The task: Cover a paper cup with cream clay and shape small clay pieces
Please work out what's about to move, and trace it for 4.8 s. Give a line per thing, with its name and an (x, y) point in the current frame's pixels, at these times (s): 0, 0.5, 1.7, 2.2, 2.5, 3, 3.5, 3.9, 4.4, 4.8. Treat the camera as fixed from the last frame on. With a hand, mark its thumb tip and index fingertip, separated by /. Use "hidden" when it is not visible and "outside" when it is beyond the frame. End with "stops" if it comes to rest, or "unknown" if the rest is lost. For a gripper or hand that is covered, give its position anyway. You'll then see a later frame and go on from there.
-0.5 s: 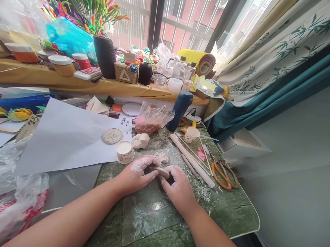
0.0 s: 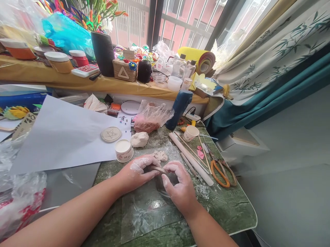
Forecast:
flat cream clay disc: (159, 169) (160, 170) (158, 167) (159, 169) (158, 168) (161, 170) (159, 172) (158, 179) (157, 171) (155, 175)
left hand: (160, 172)/(161, 171) (160, 173)/(161, 171) (156, 169)/(157, 164) (157, 170)/(158, 167) (158, 169)/(155, 164) (159, 187)/(161, 154) (162, 185)/(164, 162) (161, 203)/(166, 164) (161, 196)/(160, 153) (160, 187)/(164, 164)
right hand: (166, 177)/(165, 171) (164, 177)/(163, 170) (165, 175)/(163, 166) (161, 177)/(159, 168) (160, 179)/(157, 166) (168, 176)/(167, 161) (164, 170)/(161, 164) (164, 168)/(161, 168) (162, 174)/(159, 169) (151, 182)/(152, 171)

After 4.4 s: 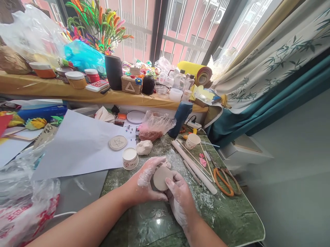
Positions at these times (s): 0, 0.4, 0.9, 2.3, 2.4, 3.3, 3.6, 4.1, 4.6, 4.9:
flat cream clay disc: (162, 178) (160, 182) (166, 178) (158, 160) (154, 160) (138, 235) (135, 244) (159, 204) (157, 203) (157, 206)
small clump of cream clay scraps: (167, 165) (167, 165) (167, 165) (167, 165) (167, 165) (167, 165) (167, 165) (165, 164) (163, 163) (160, 164)
left hand: (167, 203)/(164, 160) (165, 194)/(169, 171) (160, 184)/(165, 177) (158, 158)/(161, 153) (152, 155)/(157, 153) (162, 164)/(158, 171) (163, 167)/(160, 172) (154, 158)/(166, 168) (164, 169)/(181, 196) (169, 176)/(180, 208)
right hand: (167, 180)/(164, 176) (158, 188)/(157, 178) (169, 188)/(168, 183) (183, 178)/(179, 173) (179, 178)/(174, 176) outside/(134, 208) outside/(129, 227) (154, 204)/(159, 195) (156, 164)/(159, 159) (154, 163)/(160, 162)

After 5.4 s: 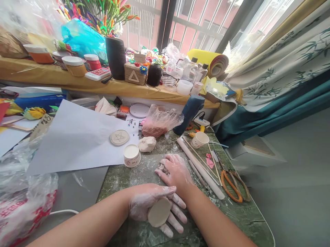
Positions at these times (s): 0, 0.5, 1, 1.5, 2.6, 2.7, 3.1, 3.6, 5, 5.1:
flat cream clay disc: (159, 212) (159, 214) (161, 221) (160, 203) (150, 172) (150, 172) (157, 209) (157, 230) stops
small clump of cream clay scraps: (164, 169) (171, 173) (176, 183) hidden hidden (182, 187) hidden hidden hidden hidden
left hand: (175, 184)/(186, 210) (177, 193)/(187, 220) (178, 206)/(189, 223) (172, 180)/(186, 200) (147, 151)/(159, 152) (147, 152)/(159, 152) (171, 180)/(182, 203) (178, 214)/(186, 234) (180, 216)/(186, 231) (180, 216)/(186, 231)
right hand: (157, 171)/(161, 166) (167, 177)/(173, 163) (168, 179)/(174, 182) (196, 150)/(192, 152) (180, 198)/(178, 176) (187, 193)/(189, 171) (199, 179)/(196, 170) (193, 162)/(195, 180) (185, 162)/(183, 159) (184, 162)/(183, 158)

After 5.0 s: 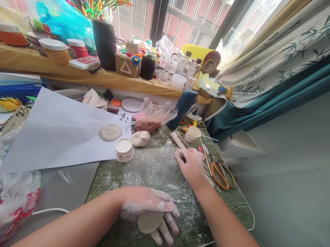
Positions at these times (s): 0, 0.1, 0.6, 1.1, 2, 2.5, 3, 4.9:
flat cream clay disc: (150, 222) (149, 220) (149, 221) (149, 222) (150, 217) (151, 195) (148, 170) (163, 175)
left hand: (173, 206)/(178, 219) (173, 206)/(178, 219) (171, 203)/(179, 220) (172, 206)/(177, 220) (174, 204)/(178, 229) (163, 167)/(179, 187) (141, 144)/(159, 149) (183, 149)/(180, 140)
right hand: (177, 156)/(176, 153) (176, 156)/(175, 152) (174, 153)/(171, 150) (162, 153)/(159, 149) (146, 173)/(140, 171) (185, 147)/(181, 151) (188, 148)/(184, 164) (198, 162)/(194, 159)

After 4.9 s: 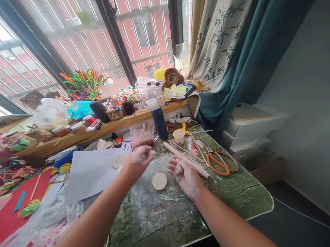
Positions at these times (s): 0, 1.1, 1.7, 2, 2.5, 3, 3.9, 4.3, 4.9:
flat cream clay disc: (160, 181) (160, 181) (160, 181) (159, 183) (158, 183) (158, 182) (162, 162) (159, 162) (163, 163)
left hand: (155, 156)/(154, 149) (195, 209)/(197, 179) (146, 160)/(143, 174) (148, 160)/(148, 175) (146, 158)/(147, 172) (145, 157)/(147, 170) (158, 164)/(158, 163) (157, 167)/(158, 166) (164, 177)/(159, 157)
right hand: (176, 161)/(175, 159) (181, 158)/(178, 170) (152, 187)/(152, 168) (155, 199)/(150, 172) (155, 193)/(148, 176) (154, 191)/(150, 177) (162, 157)/(164, 149) (157, 164)/(157, 161) (162, 158)/(160, 160)

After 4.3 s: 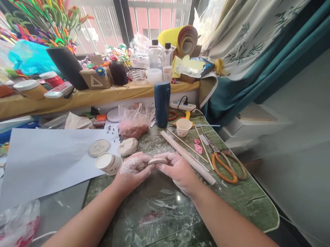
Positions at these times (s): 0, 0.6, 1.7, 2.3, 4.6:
flat cream clay disc: (158, 162) (164, 166) (165, 162) (117, 171) (103, 162)
left hand: (155, 169)/(156, 167) (162, 183)/(158, 155) (164, 189)/(156, 167) outside/(165, 243) unknown
right hand: (158, 169)/(156, 162) (165, 162)/(160, 160) (169, 156)/(163, 151) (102, 166)/(111, 162) (137, 165)/(140, 152)

